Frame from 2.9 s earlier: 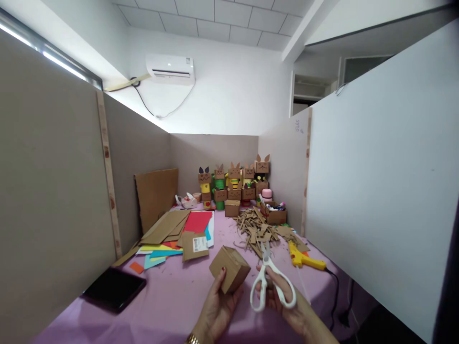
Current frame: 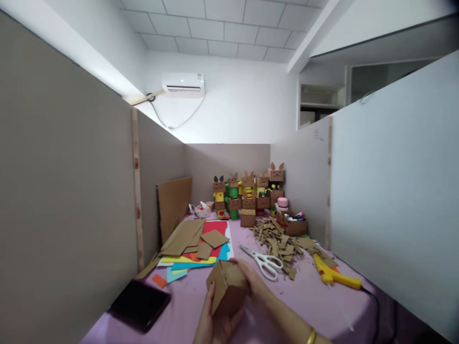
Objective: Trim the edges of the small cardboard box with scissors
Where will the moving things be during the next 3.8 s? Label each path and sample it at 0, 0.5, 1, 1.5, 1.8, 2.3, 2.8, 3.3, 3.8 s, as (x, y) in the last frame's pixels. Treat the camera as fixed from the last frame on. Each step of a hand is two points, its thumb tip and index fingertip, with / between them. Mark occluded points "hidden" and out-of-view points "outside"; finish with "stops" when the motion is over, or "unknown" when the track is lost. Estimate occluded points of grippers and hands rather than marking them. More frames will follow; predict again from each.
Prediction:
small cardboard box: (227, 288) (226, 284) (224, 281) (223, 278) (222, 277) (236, 277) (228, 270) (228, 265) (225, 233)
large white-handled scissors: (261, 260) (259, 252) (259, 245) (257, 260) (254, 266) (252, 262) (259, 258) (254, 273) (257, 276)
right hand: (241, 258)/(231, 260) (257, 263)/(254, 251) (262, 262)/(265, 242) (257, 264)/(254, 260) (249, 275)/(250, 270) (252, 270)/(245, 261) (254, 254)/(252, 252) (260, 277)/(259, 277) (276, 266)/(287, 246)

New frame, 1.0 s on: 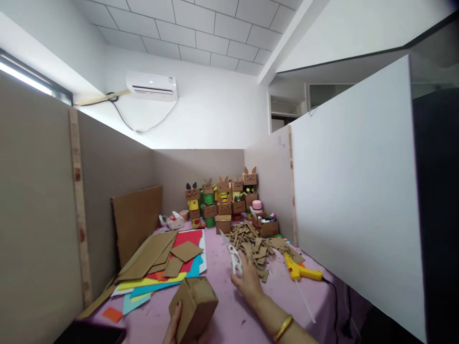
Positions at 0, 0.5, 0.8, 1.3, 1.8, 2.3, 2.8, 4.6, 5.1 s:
small cardboard box: (193, 303) (192, 299) (192, 298) (206, 295) (199, 289) (199, 283) (197, 247) hidden hidden
large white-handled scissors: (233, 254) (231, 272) (226, 279) (224, 275) (234, 268) (229, 286) (233, 288) stops
right hand: (236, 272)/(240, 250) (230, 276)/(228, 272) (220, 290)/(222, 284) (221, 284)/(217, 275) (228, 264)/(226, 263) (234, 289)/(234, 289) (252, 273)/(262, 250) (264, 215)/(265, 212) (265, 203)/(267, 201)

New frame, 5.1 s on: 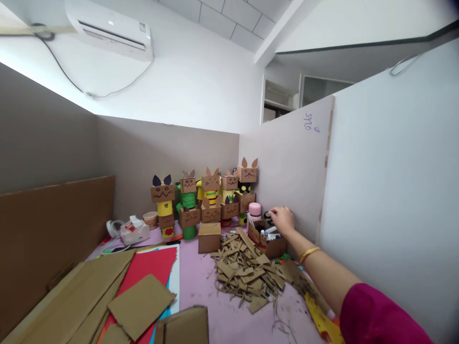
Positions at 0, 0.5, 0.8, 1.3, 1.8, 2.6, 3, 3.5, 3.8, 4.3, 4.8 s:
small black-handled scissors: (268, 215) (280, 272) outside outside outside outside outside outside outside outside outside
right hand: (269, 212)/(271, 209) (293, 265)/(286, 267) outside outside outside outside outside outside outside unknown

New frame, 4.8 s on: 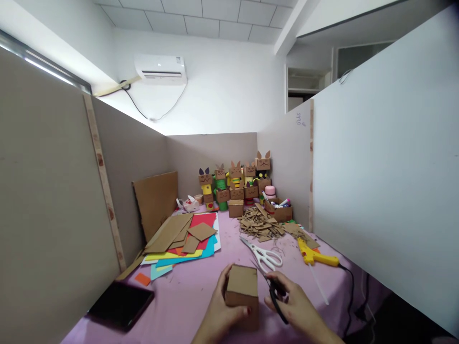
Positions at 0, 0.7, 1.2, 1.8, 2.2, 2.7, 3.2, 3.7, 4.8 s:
small cardboard box: (242, 294) (244, 304) stops
small black-handled scissors: (273, 290) (275, 295) (275, 294) (274, 291) (274, 292) (272, 289) (273, 289) (272, 289) (264, 285)
left hand: (246, 313)/(233, 266) (246, 331)/(240, 272) (244, 331)/(241, 272) (243, 331)/(241, 271) (242, 332)/(241, 272) (247, 334)/(248, 277) (246, 333)/(247, 277) (246, 334)/(248, 277) (244, 337)/(247, 277)
right hand: (268, 299)/(264, 280) (279, 318)/(269, 291) (279, 319)/(270, 291) (280, 315)/(269, 289) (279, 315)/(270, 289) (279, 312)/(269, 290) (276, 312)/(271, 292) (276, 313)/(268, 286) (266, 307)/(265, 291)

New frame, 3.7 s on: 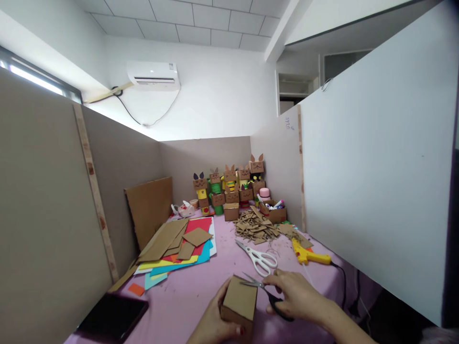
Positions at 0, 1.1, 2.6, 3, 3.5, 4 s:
small cardboard box: (240, 307) (238, 307) (238, 307) (234, 301) (231, 299) (220, 293)
small black-handled scissors: (267, 290) (258, 287) (255, 284) (255, 262) (254, 259) (255, 285)
left hand: (240, 337)/(242, 280) (239, 340)/(242, 280) (239, 337)/(243, 280) (232, 316)/(233, 274) (228, 312)/(230, 273) (212, 287)/(217, 274)
right hand: (270, 315)/(263, 288) (261, 309)/(259, 293) (258, 296)/(254, 286) (247, 264)/(247, 260) (259, 272)/(250, 254) (250, 268)/(248, 284)

